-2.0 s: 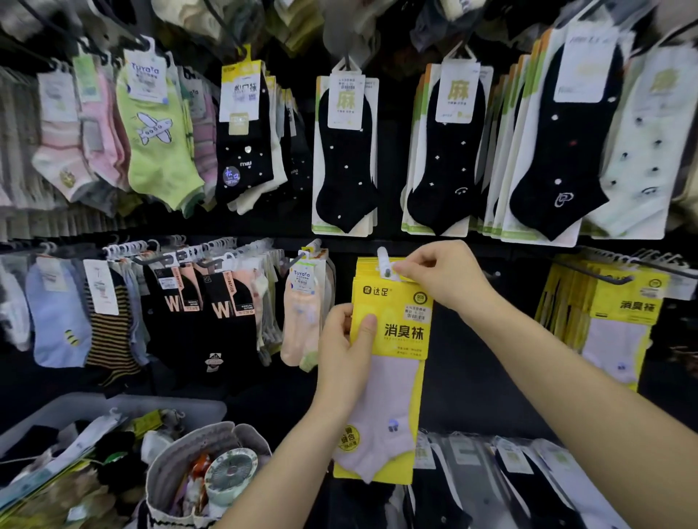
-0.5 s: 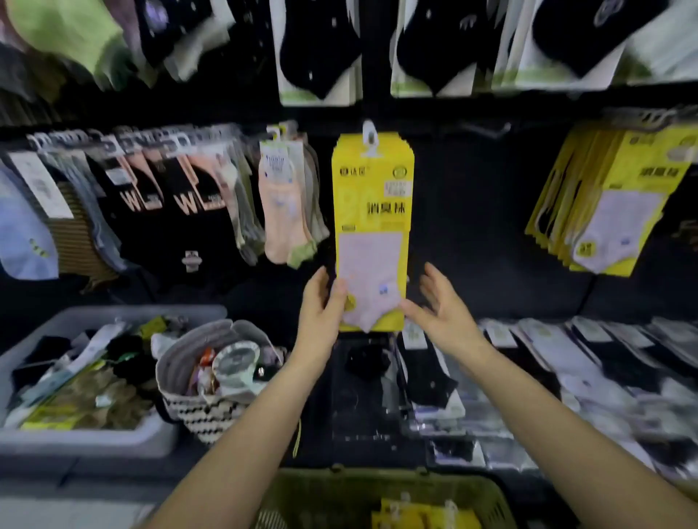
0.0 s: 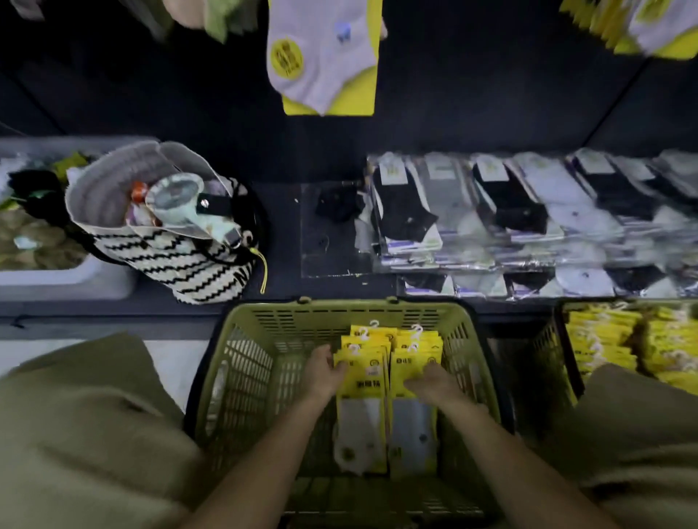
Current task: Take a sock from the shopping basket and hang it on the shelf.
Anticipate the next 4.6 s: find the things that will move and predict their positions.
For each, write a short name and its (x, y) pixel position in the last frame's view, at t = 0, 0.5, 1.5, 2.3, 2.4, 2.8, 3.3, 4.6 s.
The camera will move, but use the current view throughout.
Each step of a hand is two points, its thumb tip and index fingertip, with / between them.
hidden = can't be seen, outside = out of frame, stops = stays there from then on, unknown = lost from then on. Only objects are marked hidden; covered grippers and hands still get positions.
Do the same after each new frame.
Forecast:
white butterfly socks on yellow card: (361, 409) (365, 406) (342, 389) (348, 238) (330, 195) (302, 116) (309, 100) outside
left hand: (344, 366)/(335, 355) (368, 379)/(354, 356) (340, 375)/(333, 349) (345, 139)/(336, 128) (332, 95)/(325, 86) outside outside outside
right hand: (403, 379)/(418, 378) (399, 371)/(406, 368) (352, 371)/(358, 348) (391, 111)/(411, 76) (387, 1)/outside outside outside outside

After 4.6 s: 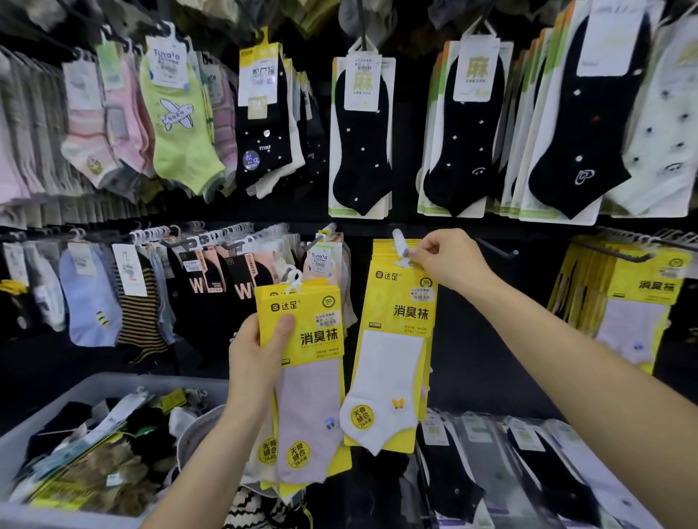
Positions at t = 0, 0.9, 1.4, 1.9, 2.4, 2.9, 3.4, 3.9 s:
white butterfly socks on yellow card: (390, 358) (395, 277) hidden hidden hidden hidden hidden hidden
lavender socks on yellow card: (308, 384) (394, 401) (400, 348) (400, 346) (400, 346) hidden hidden hidden
cream socks on yellow card: (262, 447) (338, 457) (337, 405) (313, 390) (380, 399) (396, 385) (399, 352) (414, 363)
plain black socks on yellow card: hidden hidden hidden hidden hidden hidden (322, 408) (350, 400)
left hand: (288, 313)/(289, 318) (390, 337)/(380, 316) (328, 333)/(336, 329) (300, 319)/(302, 317) (363, 320)/(365, 314) (365, 316)/(383, 315) (304, 328)/(315, 329) (338, 319)/(340, 319)
right hand: (409, 245)/(415, 253) (411, 279)/(409, 289) (418, 230)/(417, 244) (416, 234)/(419, 246) (397, 301)/(410, 298) (415, 258)/(416, 273) (407, 239)/(405, 253) (384, 276)/(395, 286)

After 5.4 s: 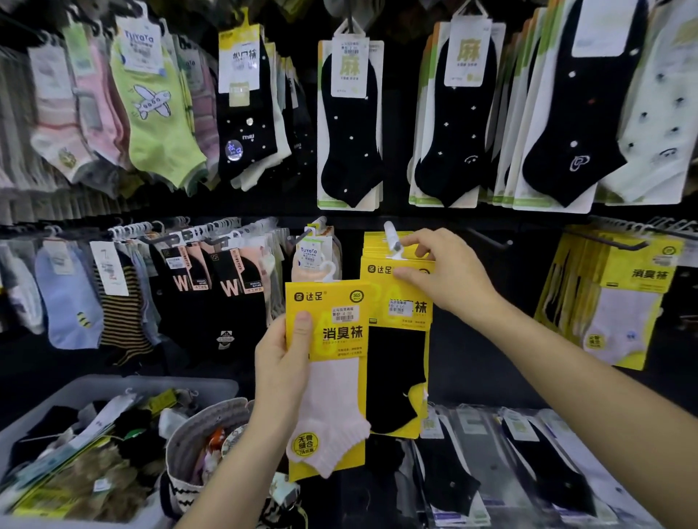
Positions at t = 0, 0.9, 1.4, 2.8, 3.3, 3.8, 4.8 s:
pale pink socks on yellow card: (328, 378) (395, 356) (389, 369) (396, 340) stops
left hand: (305, 312)/(320, 321) (384, 278)/(388, 283) (372, 288)/(367, 291) (385, 282)/(362, 251) (385, 329)/(380, 316) outside outside
right hand: (393, 266)/(398, 243) (416, 256)/(417, 260) (396, 262)/(402, 268) (403, 299)/(419, 258) (408, 347)/(422, 310) outside outside

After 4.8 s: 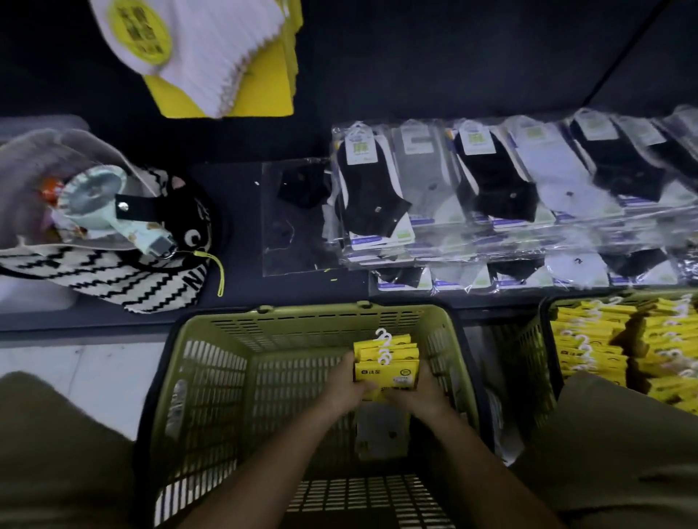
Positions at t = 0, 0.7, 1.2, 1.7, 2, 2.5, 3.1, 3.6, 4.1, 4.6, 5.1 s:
grey socks on yellow card: (384, 409) (344, 396) (246, 360) hidden hidden hidden hidden hidden hidden hidden hidden
left hand: (369, 386)/(359, 359) (339, 353)/(327, 331) (205, 242)/(207, 195) unknown
right hand: (384, 395)/(392, 362) (352, 338)/(379, 319) (295, 202)/(299, 195) unknown

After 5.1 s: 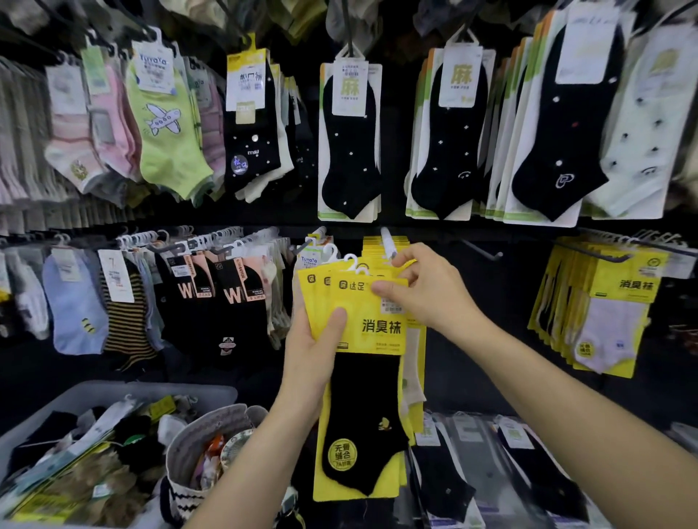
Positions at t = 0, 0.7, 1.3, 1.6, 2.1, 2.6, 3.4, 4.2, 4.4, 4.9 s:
black socks on yellow card: (364, 386) (379, 382) (388, 344) (399, 352) hidden hidden hidden hidden hidden hidden
black socks on yellow card: hidden hidden (303, 396) (337, 389) (383, 382) (394, 353) hidden hidden hidden hidden
lavender socks on yellow card: hidden hidden hidden hidden hidden (310, 381) (390, 359) stops
left hand: (343, 307)/(330, 290) (348, 311)/(353, 287) (279, 327)/(290, 321) (323, 320)/(327, 307) (359, 311)/(374, 300) (281, 320)/(296, 329) (373, 289)/(371, 285) (381, 289)/(362, 261) (378, 293)/(373, 269) (389, 322)/(387, 310)
right hand: (368, 286)/(390, 267) (395, 262)/(392, 270) (398, 247)/(395, 255) (368, 266)/(375, 274) (406, 259)/(405, 269) (403, 249)/(404, 263) (396, 242)/(405, 255) (403, 304)/(404, 275) (398, 314)/(406, 280) (392, 336)/(402, 310)

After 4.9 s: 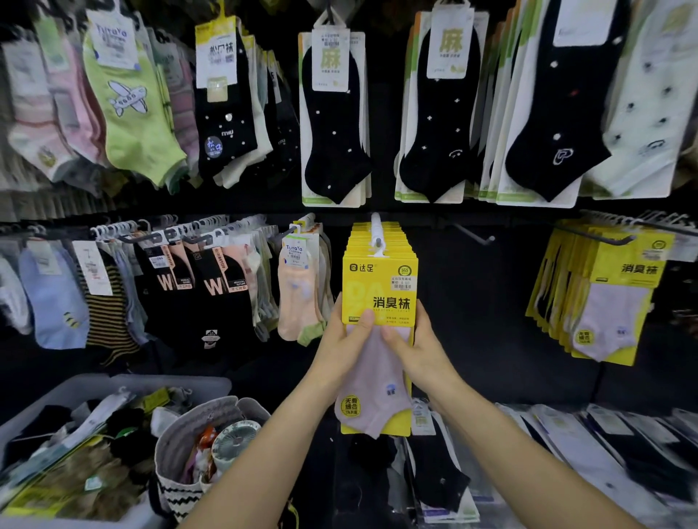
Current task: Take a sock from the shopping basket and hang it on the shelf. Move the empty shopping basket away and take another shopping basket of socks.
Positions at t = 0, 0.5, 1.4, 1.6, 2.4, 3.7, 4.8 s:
left hand: (374, 312)/(375, 299) (368, 336)/(358, 314) outside outside outside outside outside
right hand: (379, 327)/(390, 299) (382, 353)/(396, 313) outside outside outside outside outside

